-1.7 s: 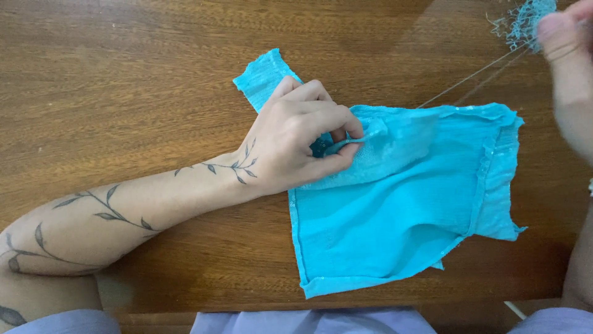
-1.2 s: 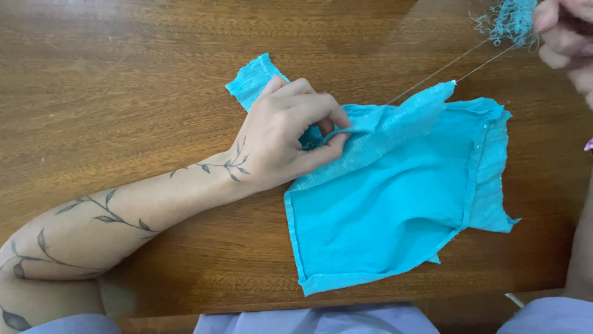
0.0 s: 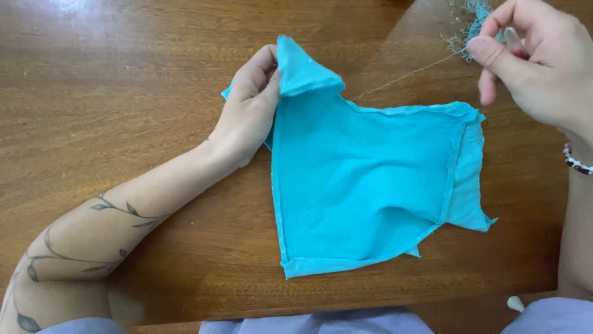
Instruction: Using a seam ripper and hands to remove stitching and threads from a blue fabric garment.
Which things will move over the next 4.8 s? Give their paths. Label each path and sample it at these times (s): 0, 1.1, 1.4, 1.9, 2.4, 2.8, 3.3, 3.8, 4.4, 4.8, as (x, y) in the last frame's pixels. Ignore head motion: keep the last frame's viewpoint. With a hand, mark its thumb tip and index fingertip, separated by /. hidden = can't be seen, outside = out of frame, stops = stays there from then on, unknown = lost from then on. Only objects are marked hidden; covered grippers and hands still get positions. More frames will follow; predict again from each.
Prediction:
turquoise fabric garment: (366, 176) (354, 179) (354, 182) (352, 187) (350, 190) (350, 191) (351, 190) (355, 188) (354, 189) (338, 182)
red seam ripper with clear cap: (514, 44) hidden hidden (413, 122) (402, 125) (412, 118) (391, 129) (473, 80) (546, 27) hidden
long thin thread strand: (408, 75) (384, 58) (368, 63) hidden hidden hidden hidden hidden (453, 80) (480, 65)
left hand: (289, 63)/(298, 74) (330, 131)/(326, 88) (327, 115)/(336, 107) (345, 135)/(349, 140) (345, 145)/(351, 153) (346, 165)/(345, 154) (340, 167)/(344, 162) (333, 170)/(337, 165) (330, 187)/(325, 168) (308, 182)/(306, 160)
right hand: (469, 41)/(478, 51) (456, 31)/(473, 44) (390, 76)/(405, 86) (365, 123)/(372, 113) (364, 155)/(355, 151) (370, 152)/(367, 149) (355, 139)/(358, 147) (420, 78)/(428, 88) (508, 2)/(497, 36) (555, 12)/(535, 23)

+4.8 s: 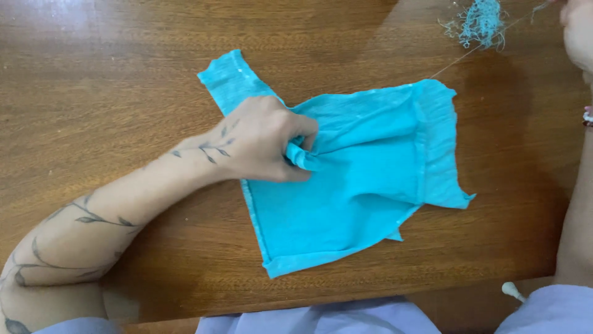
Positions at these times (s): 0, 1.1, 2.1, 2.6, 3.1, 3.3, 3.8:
turquoise fabric garment: (335, 172) (293, 158) (294, 165) stops
red seam ripper with clear cap: hidden hidden (455, 95) (449, 102) (432, 109) (432, 105) (441, 78)
long thin thread strand: (477, 50) (501, 31) hidden hidden hidden hidden hidden
left hand: (305, 172)/(302, 150) (367, 94)/(365, 84) (366, 137)/(391, 139) (370, 123)/(374, 118) (371, 130)/(373, 122) (368, 130)/(371, 123) (371, 118)/(368, 116)
right hand: outside/(533, 5) outside (402, 112)/(386, 107) (389, 129)/(385, 122) (388, 128)/(389, 126) (391, 121)/(399, 127) (404, 88)/(406, 100)

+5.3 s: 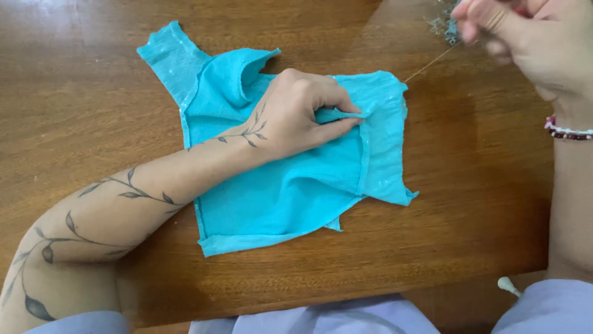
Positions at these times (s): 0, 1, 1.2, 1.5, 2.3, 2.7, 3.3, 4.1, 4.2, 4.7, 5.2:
turquoise fabric garment: (280, 162) (280, 164) (282, 165) (281, 165) (290, 158) (287, 147) (286, 137) (289, 135) (291, 133) (286, 139) (230, 229)
red seam ripper with clear cap: hidden hidden hidden hidden (432, 92) (432, 66) (429, 73) (423, 75) (422, 76) (417, 77) hidden
left hand: (359, 123)/(355, 116) (356, 124)/(353, 117) (355, 125)/(353, 120) (357, 121)/(353, 115) (367, 75)/(347, 87) (341, 69)/(317, 82) (316, 40)/(298, 67) (310, 72)/(297, 73) (298, 84)/(288, 61) (282, 80)/(280, 65) (266, 261)/(314, 235)
right hand: outside/(459, 20) outside/(528, 18) (515, 17)/(480, 0) outside/(517, 2) (382, 90)/(398, 114) (389, 69)/(414, 94) (377, 95)/(359, 73) (402, 52)/(424, 89) (406, 58)/(414, 104) (365, 93)/(391, 30) (348, 213)/(305, 110)

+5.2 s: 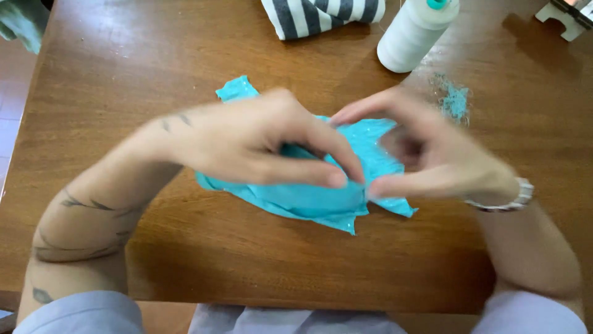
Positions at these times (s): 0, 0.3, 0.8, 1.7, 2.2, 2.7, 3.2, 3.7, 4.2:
turquoise fabric garment: (315, 172) (304, 174) (326, 188) (317, 173) (304, 173) (301, 173) (301, 171) (311, 167) (332, 166)
left hand: (336, 182)/(353, 187) (281, 194)/(302, 183) (288, 147)/(267, 145) (269, 166)/(236, 137) (318, 148)/(291, 153) (313, 128)/(313, 125) (314, 121)/(312, 121) (334, 105)/(336, 99) (386, 141)/(371, 124)
right hand: (366, 197)/(349, 133) (380, 255)/(417, 232) (388, 139)/(417, 150) (384, 127)/(408, 131) (333, 194)/(323, 146) (319, 217)/(320, 174) (322, 211)/(311, 155) (361, 218)/(372, 219) (409, 223)/(406, 206)

